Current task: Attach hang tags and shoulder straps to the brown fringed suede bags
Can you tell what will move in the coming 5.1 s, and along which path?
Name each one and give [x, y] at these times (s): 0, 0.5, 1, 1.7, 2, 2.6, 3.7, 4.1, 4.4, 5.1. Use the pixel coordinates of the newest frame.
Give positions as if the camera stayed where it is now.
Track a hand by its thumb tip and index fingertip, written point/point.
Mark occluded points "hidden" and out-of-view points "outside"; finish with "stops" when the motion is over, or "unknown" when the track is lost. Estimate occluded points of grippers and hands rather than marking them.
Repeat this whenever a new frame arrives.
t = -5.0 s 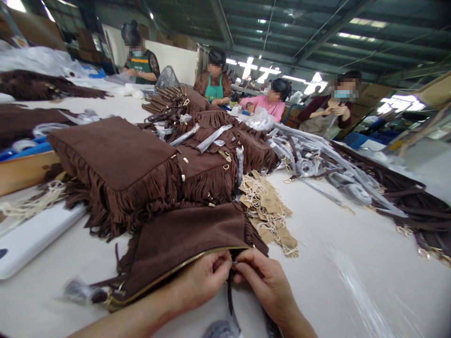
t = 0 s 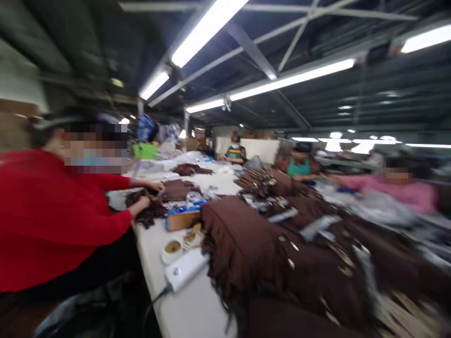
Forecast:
brown fringed suede bag: hidden outside outside outside outside [284, 331] outside outside outside outside

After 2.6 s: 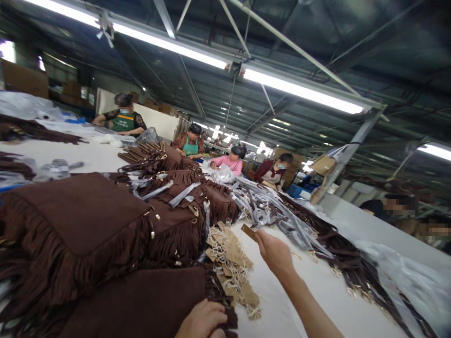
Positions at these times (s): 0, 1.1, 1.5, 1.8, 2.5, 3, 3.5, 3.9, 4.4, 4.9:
brown fringed suede bag: [137, 305] [122, 337] [127, 327] [126, 325] [130, 327] [123, 327] stops
kraft paper hang tag: [250, 233] outside outside outside outside outside outside outside outside outside
left hand: [222, 335]/[229, 327] outside [223, 337]/outside outside [205, 336]/outside [202, 337]/outside [202, 337]/outside outside outside [220, 316]/outside
right hand: [258, 237]/[254, 242] outside/[242, 332] outside outside outside outside outside outside [221, 336]/outside [221, 334]/outside

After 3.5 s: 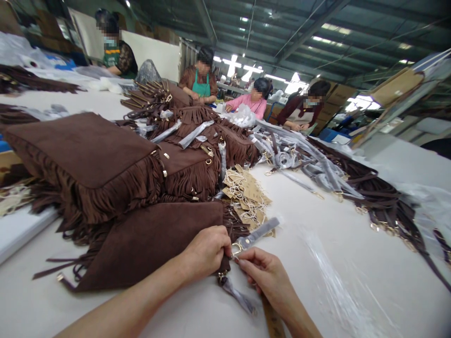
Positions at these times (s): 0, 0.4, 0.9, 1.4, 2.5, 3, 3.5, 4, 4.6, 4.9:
kraft paper hang tag: [273, 320] [270, 315] [265, 308] [263, 310] [276, 321] [276, 321] [272, 323] [271, 321] [270, 325] [270, 325]
left hand: [219, 249]/[231, 261] [220, 250]/[230, 260] [239, 252]/[233, 257] [235, 238]/[230, 253] [228, 250]/[236, 261] [225, 248]/[231, 262] [223, 255]/[228, 261] [228, 256]/[230, 258] [226, 242]/[226, 249] [220, 249]/[226, 255]
right hand: [236, 259]/[236, 264] [234, 259]/[234, 262] [237, 250]/[238, 260] [237, 249]/[237, 259] [243, 256]/[245, 267] [240, 254]/[239, 264] [234, 253]/[233, 263] [234, 253]/[233, 264] [235, 256]/[230, 258] [234, 257]/[229, 258]

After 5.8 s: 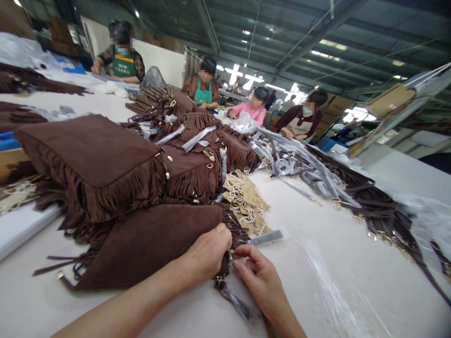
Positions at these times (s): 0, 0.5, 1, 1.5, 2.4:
brown fringed suede bag: [151, 244] [153, 242] [153, 244] [154, 243] [164, 240]
kraft paper hang tag: [271, 330] [242, 286] [243, 273] [243, 274] [249, 234]
left hand: [225, 248]/[230, 254] [224, 235]/[224, 242] [231, 242]/[230, 252] [231, 244]/[230, 258] [225, 227]/[219, 229]
right hand: [234, 262]/[234, 259] [226, 243]/[227, 251] [233, 234]/[230, 246] [232, 237]/[228, 240] [241, 241]/[237, 235]

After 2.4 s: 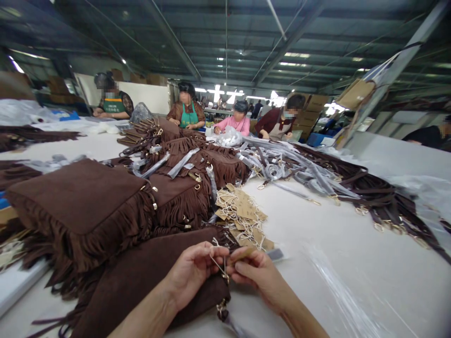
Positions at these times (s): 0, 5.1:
brown fringed suede bag: [151, 280] [58, 207]
brown fringed suede bag: [180, 188] [188, 283]
left hand: [214, 253]/[210, 255] [126, 301]/[152, 278]
right hand: [234, 265]/[231, 258] [252, 134]/[245, 130]

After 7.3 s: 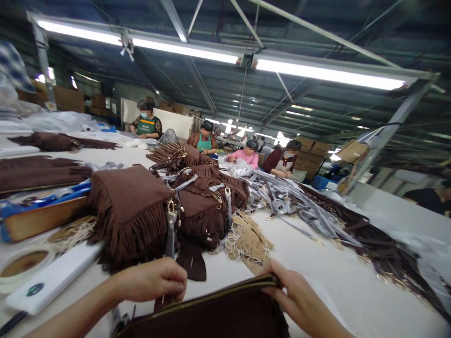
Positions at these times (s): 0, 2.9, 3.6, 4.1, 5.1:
brown fringed suede bag: [211, 317] hidden [211, 283] stops
coiled shoulder strap in plastic: hidden [269, 218] [234, 279] [230, 288] [230, 291]
right hand: [264, 282]/[267, 286] [291, 188]/[290, 194] [307, 272]/[313, 281] [339, 310]/[348, 326] outside

